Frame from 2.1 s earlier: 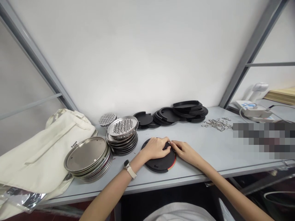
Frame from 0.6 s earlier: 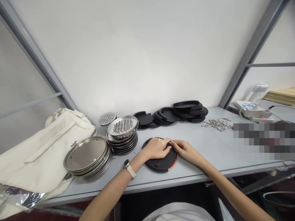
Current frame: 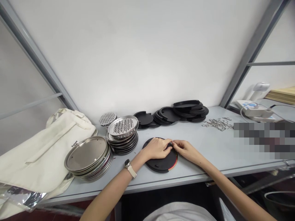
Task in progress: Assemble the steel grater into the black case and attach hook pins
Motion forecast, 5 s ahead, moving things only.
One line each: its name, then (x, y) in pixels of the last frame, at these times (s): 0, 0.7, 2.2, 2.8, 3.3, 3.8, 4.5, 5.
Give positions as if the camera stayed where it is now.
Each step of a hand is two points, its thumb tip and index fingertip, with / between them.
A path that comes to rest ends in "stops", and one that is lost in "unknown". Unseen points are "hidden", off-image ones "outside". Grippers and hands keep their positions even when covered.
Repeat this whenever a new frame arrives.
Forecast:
left hand: (171, 148)/(171, 145) (171, 148)/(171, 145) (171, 148)/(170, 143) (171, 147)/(170, 143) (171, 147)/(169, 142) (171, 146)/(169, 139) (170, 146)/(169, 140) (170, 146)/(169, 143)

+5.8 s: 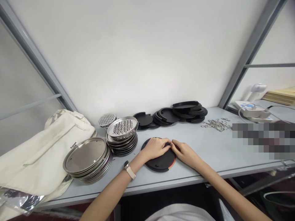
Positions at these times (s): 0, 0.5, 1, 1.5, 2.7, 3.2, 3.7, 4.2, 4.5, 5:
left hand: (169, 147)/(171, 144) (168, 142)/(168, 141) (166, 139)/(166, 138) (166, 140)/(166, 138) (169, 146)/(172, 142) (169, 146)/(172, 142) (169, 145)/(172, 142) (168, 142)/(171, 140) (167, 142)/(171, 140) (164, 140)/(168, 140)
right hand: (172, 144)/(173, 150) (171, 144)/(174, 150) (171, 143)/(175, 150) (171, 143)/(173, 150) (171, 144)/(173, 151) (171, 144)/(172, 150) (172, 143)/(168, 145) (172, 143)/(168, 144) (171, 143)/(171, 147) (171, 143)/(173, 149)

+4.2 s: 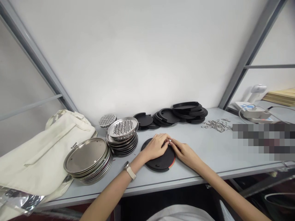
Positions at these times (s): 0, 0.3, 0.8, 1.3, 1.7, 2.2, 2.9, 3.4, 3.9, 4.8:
right hand: (172, 143)/(168, 145) (172, 144)/(171, 148) stops

